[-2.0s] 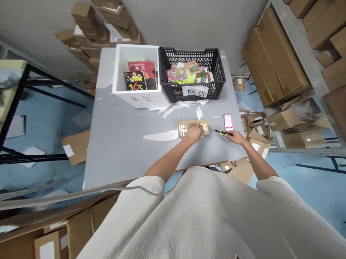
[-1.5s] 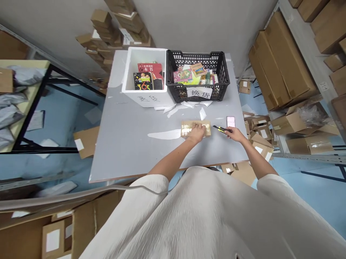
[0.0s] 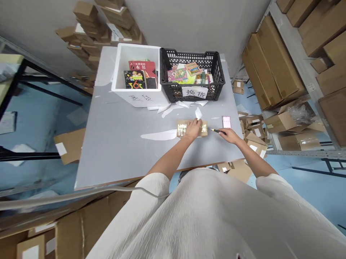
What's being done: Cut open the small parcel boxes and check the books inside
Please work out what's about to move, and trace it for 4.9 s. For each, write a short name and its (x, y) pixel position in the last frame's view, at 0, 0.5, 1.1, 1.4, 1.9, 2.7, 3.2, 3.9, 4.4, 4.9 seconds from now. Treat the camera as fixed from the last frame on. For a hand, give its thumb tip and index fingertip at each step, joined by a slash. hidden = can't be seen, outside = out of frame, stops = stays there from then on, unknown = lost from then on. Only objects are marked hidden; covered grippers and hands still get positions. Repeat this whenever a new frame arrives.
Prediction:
black and yellow utility knife: (219, 132) (215, 132) (217, 129) (220, 124) (198, 125) (210, 128) (211, 135) (215, 133) (213, 132) (218, 135)
left hand: (195, 129)/(200, 121) (196, 128)/(201, 122) (195, 130)/(201, 122) (198, 132)/(201, 125) (189, 139)/(190, 132) (203, 137)/(199, 125) (197, 140)/(201, 131) (199, 142)/(202, 134) (198, 142)/(202, 135) (200, 139)/(202, 131)
right hand: (219, 133)/(217, 131) (216, 134)/(213, 130) (219, 131)/(217, 126) (219, 127)/(219, 123) (200, 128)/(199, 124) (208, 131)/(210, 129) (206, 133)/(209, 132) (216, 134)/(218, 134) (215, 133)/(215, 133) (219, 135)/(220, 137)

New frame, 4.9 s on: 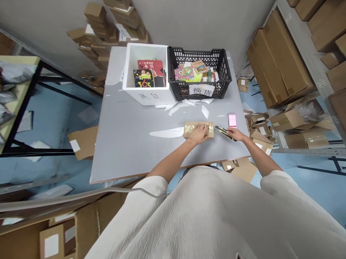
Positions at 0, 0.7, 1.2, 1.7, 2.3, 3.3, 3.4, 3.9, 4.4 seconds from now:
black and yellow utility knife: (225, 132) (222, 134) (220, 134) (223, 131) (230, 128) (224, 125) (223, 124) (224, 127) (224, 127)
left hand: (207, 136)/(208, 128) (203, 130)/(208, 122) (203, 130)/(208, 124) (203, 131)/(208, 125) (205, 131)/(207, 125) (200, 140)/(200, 133) (200, 140)/(200, 132) (192, 135)/(188, 126) (191, 136)/(184, 127)
right hand: (225, 132)/(226, 135) (223, 138)/(220, 133) (222, 137)/(220, 133) (225, 135)/(223, 130) (230, 132)/(230, 127) (223, 127)/(224, 127) (222, 127)/(223, 126) (212, 130)/(212, 123) (214, 127)/(214, 121)

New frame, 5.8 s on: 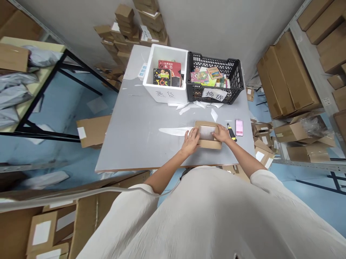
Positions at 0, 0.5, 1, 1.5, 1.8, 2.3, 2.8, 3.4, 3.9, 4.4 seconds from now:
small cardboard parcel box: (208, 135) (208, 134) (209, 135) (208, 134) (208, 134) (208, 134) (207, 134) (193, 139) (193, 134) (193, 133)
small yellow book: (207, 133) (207, 133) (207, 133) (207, 133) (207, 133) (208, 134) (206, 134) (193, 130) (220, 119) (221, 132)
translucent white wrapping sleeve: (207, 133) (207, 133) (207, 133) (207, 133) (207, 133) (208, 134) (206, 134) (192, 130) (216, 118) (218, 131)
left hand: (198, 146)/(201, 134) (197, 145)/(199, 125) (199, 145)/(200, 125) (200, 145)/(200, 125) (200, 144)/(200, 125) (200, 144)/(200, 125) (198, 145)/(200, 127) (183, 146)/(183, 125) (184, 145)/(183, 125) (186, 144)/(183, 125)
right hand: (213, 133)/(216, 125) (215, 134)/(215, 124) (226, 134)/(227, 127) (221, 133)/(217, 128) (221, 134)/(217, 128) (218, 133)/(216, 130) (217, 131)/(215, 130) (206, 128)/(204, 127) (229, 126)/(228, 126) (226, 139)/(226, 139)

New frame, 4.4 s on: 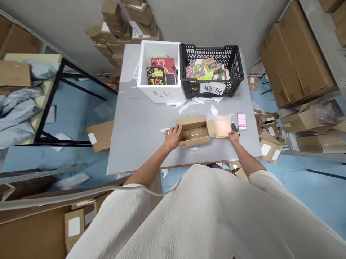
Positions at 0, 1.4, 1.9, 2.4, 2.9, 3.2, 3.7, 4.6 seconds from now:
small cardboard parcel box: (194, 131) (185, 123) (164, 111) (161, 112) stops
left hand: (187, 143)/(182, 124) (177, 133)/(177, 133) (156, 123)/(157, 120) (160, 127)/(161, 117) (177, 126)/(182, 120) (194, 131)/(199, 127) (211, 137)/(213, 132) (213, 137)/(216, 133)
right hand: (229, 134)/(228, 134) (204, 129)/(202, 130) (183, 120)/(182, 120) (178, 118)/(178, 116) (196, 122)/(195, 120) (214, 129)/(212, 126) (222, 134)/(223, 130) (231, 128)/(229, 127)

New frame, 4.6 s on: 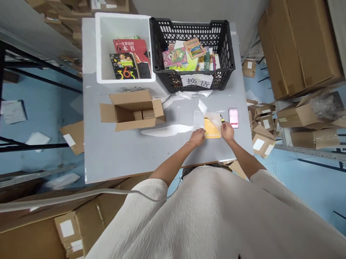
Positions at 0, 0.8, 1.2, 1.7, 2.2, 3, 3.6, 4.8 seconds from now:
small yellow book: (212, 127) (212, 126) (207, 126) (196, 128) (188, 129) (186, 130) stops
translucent white wrapping sleeve: (208, 121) (218, 124) (218, 124) (212, 121) (209, 123) (205, 120) (208, 123) (136, 105)
left hand: (203, 137)/(206, 133) (210, 138)/(214, 129) (206, 137)/(208, 130) (196, 139)/(197, 131) (187, 141)/(190, 133) (193, 130)/(197, 124) (189, 137)/(193, 132) (137, 120)/(140, 111)
right hand: (222, 126)/(221, 126) (226, 132)/(222, 130) (225, 133)/(221, 131) (213, 132)/(211, 129) (212, 130)/(211, 129) (209, 127)/(207, 127) (210, 128)/(210, 128) (144, 112)/(143, 112)

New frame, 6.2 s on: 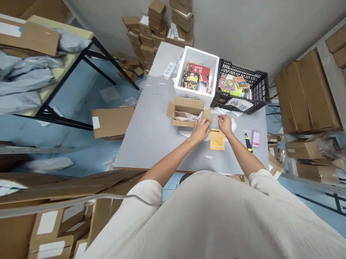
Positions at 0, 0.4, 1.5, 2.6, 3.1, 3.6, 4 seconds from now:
small yellow book: (217, 140) (217, 139) (225, 139) (224, 139) (227, 139) (234, 140) (228, 138)
left hand: (207, 127)/(212, 124) (212, 146)/(214, 143) (221, 137)/(222, 135) (225, 139)/(224, 139) (222, 136)/(221, 138) (222, 138)/(222, 135) (224, 135)/(224, 137)
right hand: (220, 119)/(217, 117) (225, 146)/(223, 143) (231, 135)/(226, 133) (229, 142)/(227, 141) (231, 141)/(230, 138) (233, 139)/(234, 139) (228, 139)/(226, 138)

